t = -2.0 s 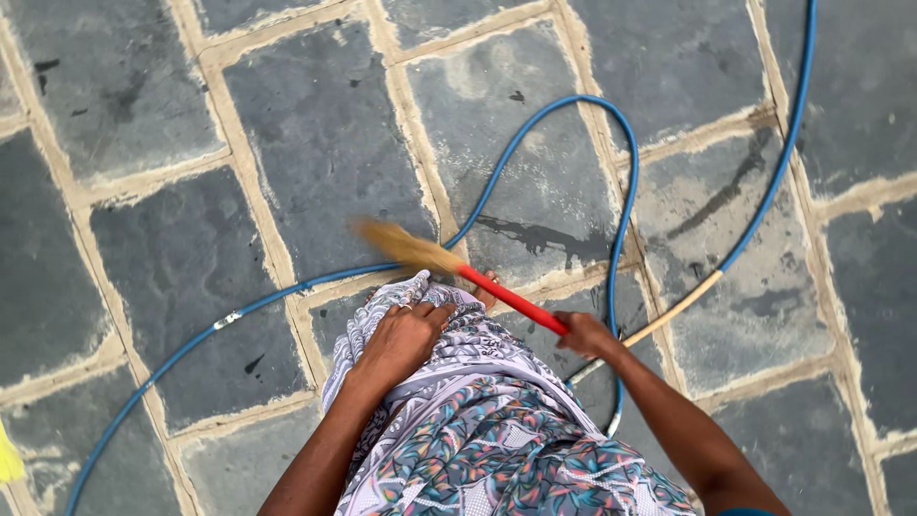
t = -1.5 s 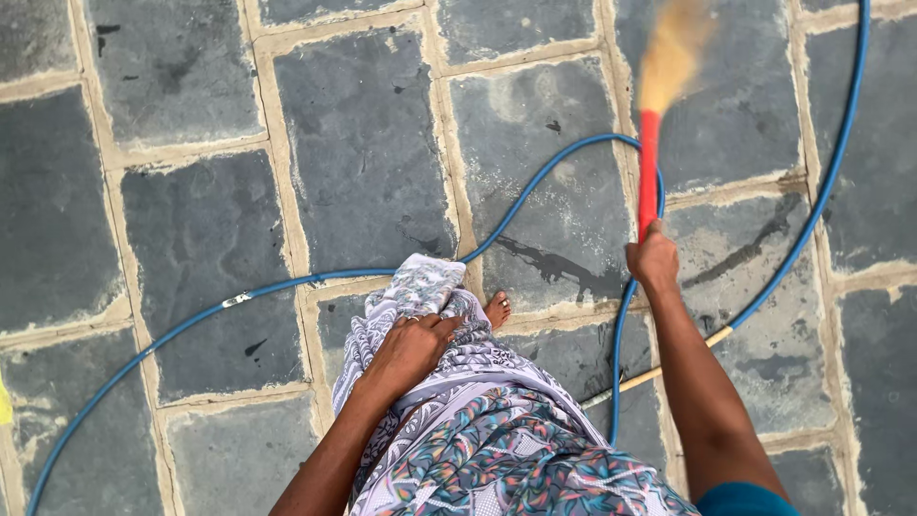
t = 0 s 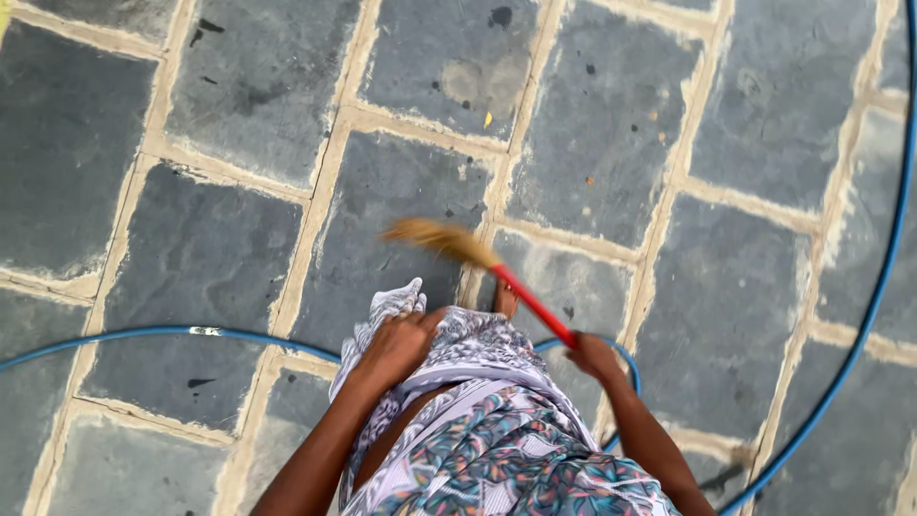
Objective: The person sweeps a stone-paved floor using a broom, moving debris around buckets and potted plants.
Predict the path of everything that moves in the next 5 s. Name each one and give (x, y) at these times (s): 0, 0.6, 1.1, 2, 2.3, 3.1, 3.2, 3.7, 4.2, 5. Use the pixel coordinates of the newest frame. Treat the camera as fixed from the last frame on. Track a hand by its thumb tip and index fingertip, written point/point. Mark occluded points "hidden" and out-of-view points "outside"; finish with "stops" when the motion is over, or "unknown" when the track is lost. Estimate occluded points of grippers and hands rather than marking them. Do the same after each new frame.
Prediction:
grass broom with red handle: (499, 269) (542, 178) (495, 183) (377, 170) (532, 88) (339, 46) (400, 6) outside (273, 36) (226, 41)
left hand: (432, 332)/(443, 308) (484, 312)/(481, 292) (454, 313)/(444, 317) (355, 220)/(368, 209) (324, 231)/(332, 219) (293, 135)/(294, 124) (290, 121)/(291, 110) (341, 120)/(340, 122) (349, 145)/(339, 149) (349, 141)/(345, 148)
right hand: (564, 354)/(569, 340) (594, 292)/(597, 289) (543, 251)/(548, 250) (453, 219)/(457, 210) (528, 145)/(537, 153) (401, 88)/(405, 94) (446, 63)/(450, 68) (400, 6)/(410, 9) (363, 41)/(364, 42) (342, 49)/(337, 42)

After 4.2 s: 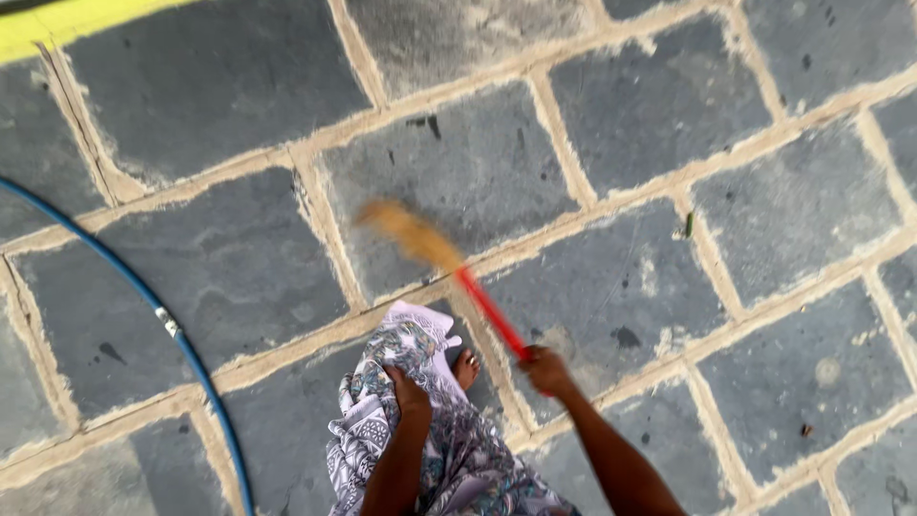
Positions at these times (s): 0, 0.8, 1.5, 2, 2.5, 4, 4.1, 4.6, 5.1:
grass broom with red handle: (463, 275) (426, 257) (634, 291) (496, 281) (673, 346) (553, 191) (621, 219) (621, 122) (723, 221)
left hand: (425, 408)/(416, 392) (429, 407)/(421, 397) (420, 451)/(410, 434) (444, 401)/(433, 405) (383, 365)/(378, 367) (350, 225)/(349, 220) (334, 226)/(332, 219) (420, 171)/(419, 168) (457, 181)/(447, 180)
right hand: (519, 367)/(519, 358) (497, 381)/(500, 358) (601, 317)/(607, 323) (534, 389)/(538, 375) (616, 425)/(619, 431) (561, 276)/(560, 270) (599, 284)/(605, 288) (586, 230)/(596, 228) (703, 279)/(711, 286)

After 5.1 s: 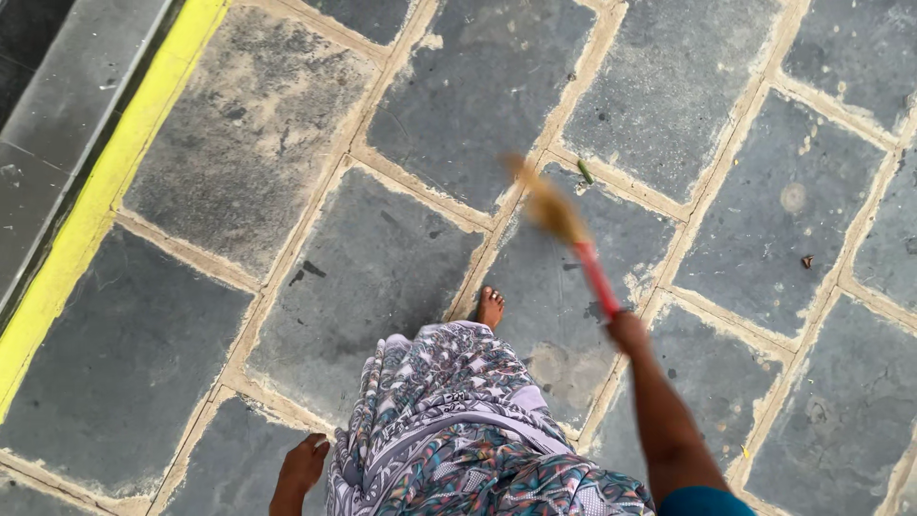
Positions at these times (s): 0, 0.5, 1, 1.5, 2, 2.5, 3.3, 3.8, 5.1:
grass broom with red handle: (582, 249) (575, 171) (692, 212) (523, 166) (632, 146) (455, 71) (735, 16) outside outside
left hand: (332, 435)/(327, 427) (396, 339)/(392, 328) (374, 373)/(367, 365) (407, 317)/(403, 322) (335, 294)/(342, 272) (341, 152)/(342, 148) (387, 137)/(384, 143) (432, 91)/(438, 90) outside
right hand: (598, 322)/(609, 318) (580, 288)/(589, 280) (671, 278)/(677, 287) (550, 277)/(562, 257) (618, 210)/(622, 215) (509, 176)/(516, 158) (689, 84)/(692, 93) (550, 54)/(559, 34) (698, 55)/(699, 65)

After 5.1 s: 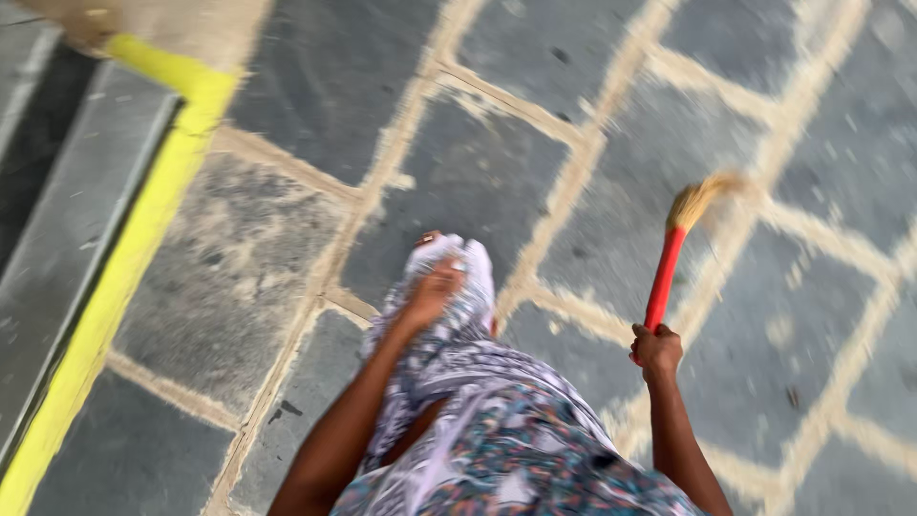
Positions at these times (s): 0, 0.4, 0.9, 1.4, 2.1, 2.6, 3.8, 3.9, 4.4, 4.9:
grass broom with red handle: (675, 235) (338, 79) (302, 140) (559, 45) (599, 71) outside outside outside outside outside
left hand: (465, 276)/(469, 260) (421, 198)/(426, 200) (350, 177)/(340, 181) (498, 166)/(488, 143) (562, 135)/(554, 116) (536, 96)/(519, 80) outside outside outside outside
right hand: (636, 323)/(639, 327) (435, 244)/(431, 217) (509, 184)/(514, 172) (564, 176)/(563, 162) (655, 190)/(654, 174) (660, 173)/(648, 164) (657, 39)/(649, 35) (657, 30)/(648, 29) (662, 19)/(654, 22) (673, 10)/(664, 9)

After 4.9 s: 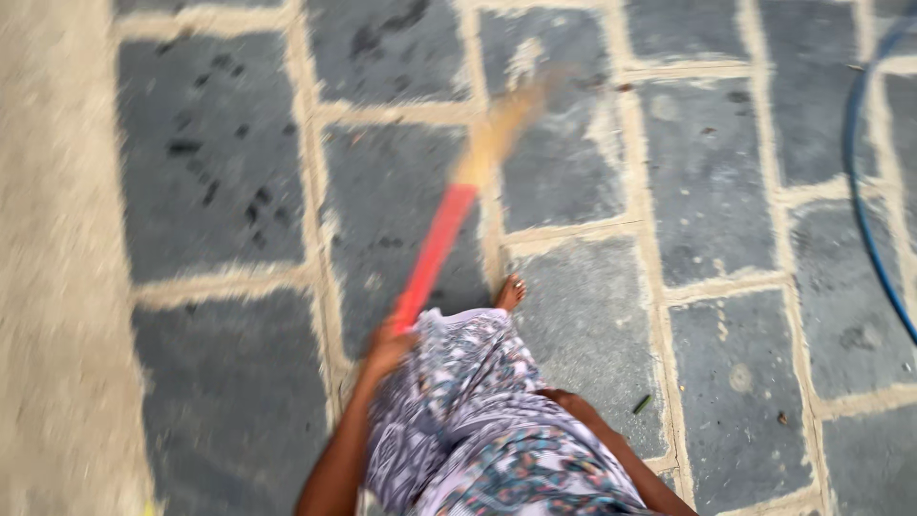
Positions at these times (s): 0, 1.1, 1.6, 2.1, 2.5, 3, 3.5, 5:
grass broom with red handle: (461, 193) (635, 126) (404, 62) (661, 63) outside outside outside outside
left hand: (418, 333)/(405, 316) (558, 207)/(549, 177) (452, 117)/(434, 111) (586, 107)/(589, 83) (493, 34)/(478, 36) (548, 58)/(541, 51) (636, 54)/(621, 25) outside
right hand: (543, 407)/(531, 390) (623, 285)/(614, 269) (638, 218)/(631, 210) (635, 146)/(627, 132) (641, 132)/(632, 119) (684, 129)/(676, 112) (711, 97)/(702, 87) outside

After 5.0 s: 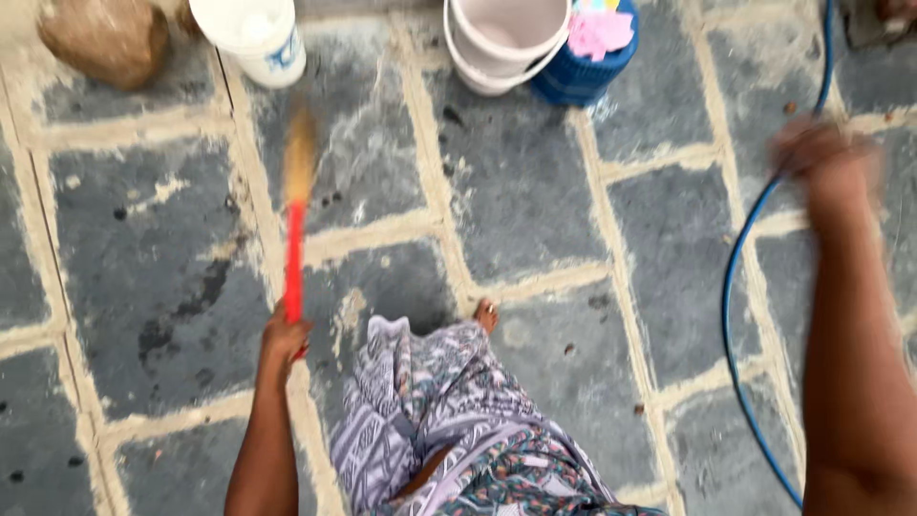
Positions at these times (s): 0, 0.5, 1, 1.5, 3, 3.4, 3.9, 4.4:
grass broom with red handle: (297, 209) (467, 223) (468, 178) (359, 139) (582, 110) (531, 155) (677, 117) (629, 159)
left hand: (315, 320)/(299, 299) (461, 300)/(451, 281) (436, 309)/(415, 278) (402, 194)/(393, 191) (494, 184)/(500, 151) (506, 215)/(505, 207) (585, 209)/(583, 175) (587, 209)/(583, 204)
right hand: (798, 143)/(784, 140) (616, 189)/(611, 177) (643, 236)/(635, 224) (638, 212)/(631, 203) (678, 148)/(675, 140) (679, 186)/(674, 179) (705, 224)/(701, 215) (720, 231)/(715, 222)

